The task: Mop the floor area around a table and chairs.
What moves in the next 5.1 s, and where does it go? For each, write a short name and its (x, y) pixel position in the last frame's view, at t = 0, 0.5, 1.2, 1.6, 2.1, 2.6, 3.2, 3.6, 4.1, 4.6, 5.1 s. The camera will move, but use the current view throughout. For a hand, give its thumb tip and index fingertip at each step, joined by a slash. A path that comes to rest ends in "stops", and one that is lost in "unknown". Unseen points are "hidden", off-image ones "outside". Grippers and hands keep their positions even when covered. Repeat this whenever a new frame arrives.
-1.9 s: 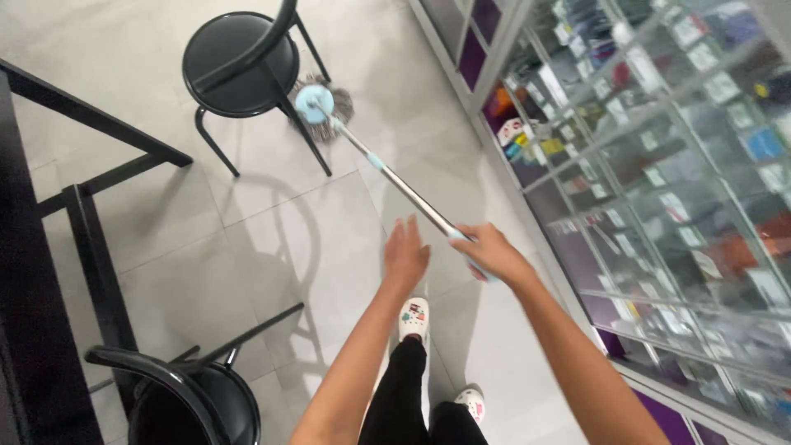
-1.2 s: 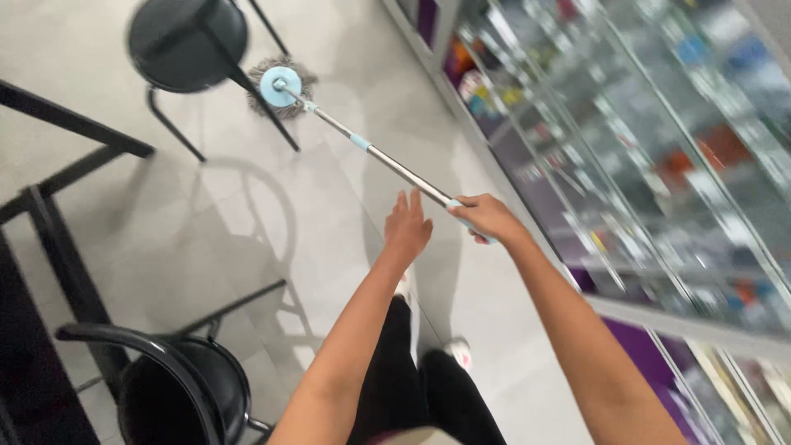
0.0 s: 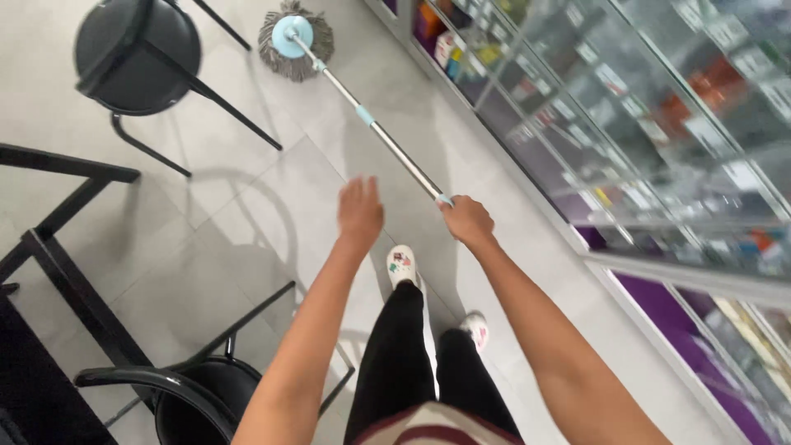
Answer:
spin mop with light blue and steel handle: (367, 117) (432, 119) (557, 172) (469, 139) (358, 129) (265, 150) (252, 150) (235, 162) (208, 239) (169, 314) (161, 316)
black round-seat chair with curved backrest: (138, 56) (138, 56) (138, 56) (138, 56) (138, 56) (138, 56) (162, 230) (148, 278) outside outside outside
left hand: (380, 204)/(371, 176) (474, 217)/(470, 180) (624, 249)/(628, 227) (516, 201)/(515, 179) (416, 206)/(414, 174) (220, 277)/(217, 291) (199, 276)/(211, 271) (197, 324)/(211, 318) outside outside outside
right hand: (438, 203)/(448, 213) (521, 196)/(527, 184) (711, 288)/(707, 274) (580, 233)/(589, 224) (422, 221)/(431, 213) (285, 216)/(282, 192) (257, 204)/(268, 184) (257, 238)/(263, 208) (216, 316)/(233, 302) (163, 391)/(174, 379) (142, 391)/(144, 384)

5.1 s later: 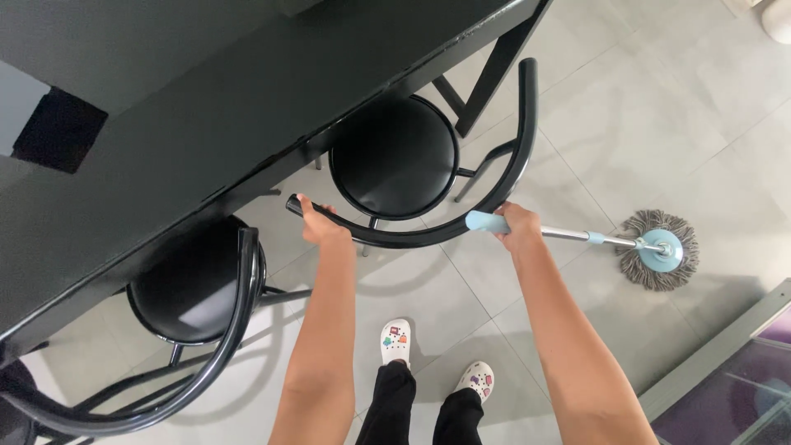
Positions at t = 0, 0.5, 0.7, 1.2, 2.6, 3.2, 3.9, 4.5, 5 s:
spin mop with light blue and steel handle: (593, 237) (598, 255) (607, 263) (615, 265) outside outside outside outside outside
black round-seat chair with curved backrest: (394, 158) (413, 146) (424, 147) (432, 142) (761, 414) stops
left hand: (298, 194)/(318, 205) (385, 202)/(374, 232) (411, 210)/(415, 227) (410, 202)/(416, 208) outside outside outside outside outside
right hand: (499, 207)/(499, 204) (503, 252)/(545, 240) (513, 267)/(559, 260) (530, 275)/(556, 283) outside outside outside outside outside

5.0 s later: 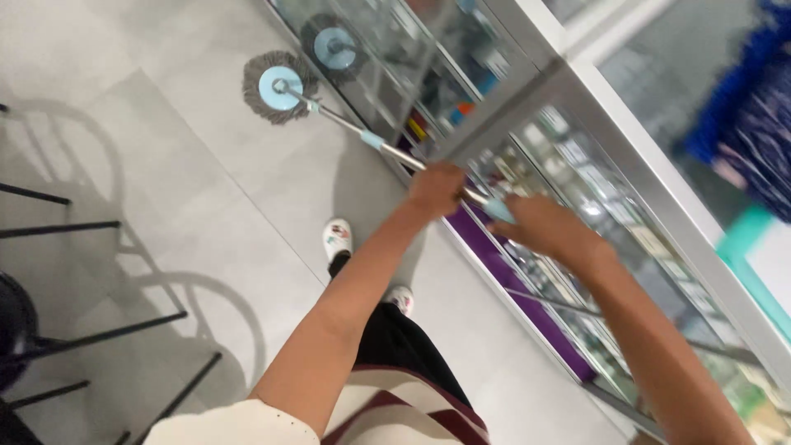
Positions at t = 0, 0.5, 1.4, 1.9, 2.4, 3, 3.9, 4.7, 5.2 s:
spin mop with light blue and steel handle: (373, 141) (379, 205) (148, 154) (319, 219) (287, 281) outside (166, 291) outside outside
left hand: (456, 197)/(458, 180) (501, 256)/(491, 242) (271, 279)/(250, 254) (412, 239)/(411, 221) (397, 274)/(388, 257) (164, 333)/(106, 318) (274, 227)/(255, 225) (225, 347)/(218, 345) (251, 346)/(247, 346)
right hand: (490, 230)/(508, 215) (546, 288)/(549, 259) (252, 212)/(269, 205) (479, 277)/(477, 254) (456, 316)/(455, 284) (140, 302)/(154, 293) (289, 241)/(304, 202) (139, 377)/(189, 331) (246, 298)/(280, 275)

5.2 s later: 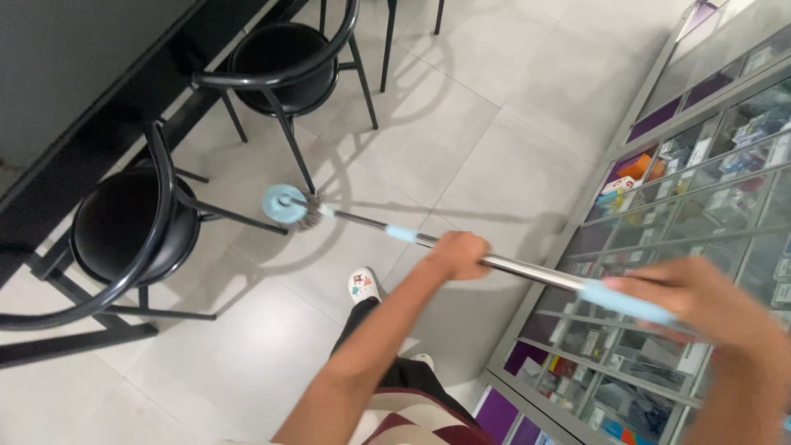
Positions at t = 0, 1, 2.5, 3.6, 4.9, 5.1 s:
spin mop with light blue and steel handle: (403, 234) (263, 198) (236, 208) (308, 206) (272, 134) (284, 137)
black round-seat chair with curved backrest: (284, 69) (284, 69) (324, 118) (473, 151) stops
left hand: (481, 269)/(476, 264) (316, 221)/(311, 215) (269, 247)/(271, 232) (357, 230)/(356, 225) (281, 225)/(276, 201) (325, 224)/(317, 198)
right hand: (612, 281)/(619, 297) (296, 125)/(305, 141) (405, 127)/(403, 133) (456, 159)/(450, 169) (338, 202)/(345, 188) (353, 199)/(366, 202)

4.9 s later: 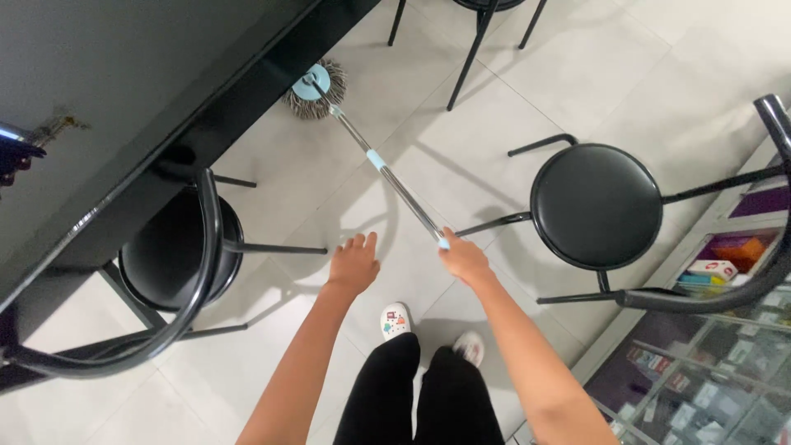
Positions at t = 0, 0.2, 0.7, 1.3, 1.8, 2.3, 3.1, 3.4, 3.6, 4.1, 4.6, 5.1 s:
spin mop with light blue and steel handle: (376, 159) (391, 167) (524, 285) (419, 206) (395, 162) (498, 314) (378, 210) (363, 190) (405, 223) (536, 344) (393, 267) (334, 225)
left hand: (373, 264)/(369, 235) (424, 273)/(419, 241) (620, 386)/(638, 366) (442, 304)/(443, 278) (393, 305)/(390, 300) (576, 406)/(573, 394) (406, 303)/(409, 266) (387, 298)/(385, 261) (447, 308)/(451, 271) (624, 421)/(628, 403) (454, 304)/(453, 283) (363, 305)/(358, 269)
right hand: (442, 251)/(446, 229) (461, 251)/(471, 252) (673, 439)/(667, 421) (489, 315)/(491, 290) (448, 253)/(464, 260) outside (455, 288)/(476, 293) (435, 265)/(453, 273) (493, 305)/(513, 314) outside (501, 354)/(538, 374) (411, 299)/(428, 312)

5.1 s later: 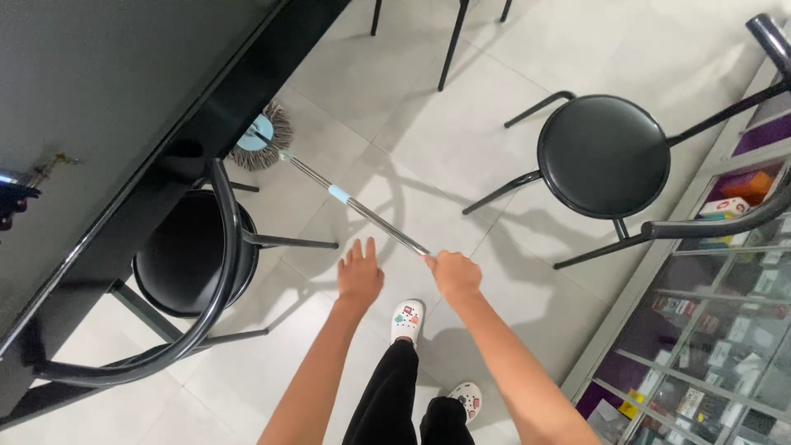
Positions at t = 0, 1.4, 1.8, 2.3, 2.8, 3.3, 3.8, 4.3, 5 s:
spin mop with light blue and steel handle: (339, 194) (376, 185) (384, 168) (524, 247) (448, 215) (389, 102) (526, 220) (552, 271) (499, 224)
left hand: (378, 272)/(368, 237) (401, 281)/(383, 249) (432, 274)/(418, 243) (612, 334)/(613, 299) (486, 310)/(495, 269) (409, 273)/(401, 250) (572, 295)/(587, 250) (611, 360)/(646, 336) (494, 316)/(508, 274)
right hand: (423, 255)/(441, 267) (447, 283)/(441, 256) (459, 255)/(464, 239) (681, 390)/(687, 346) (523, 348)/(531, 321) (435, 190)/(448, 187) (647, 328)/(644, 303) outside/(707, 409) (526, 349)/(539, 351)

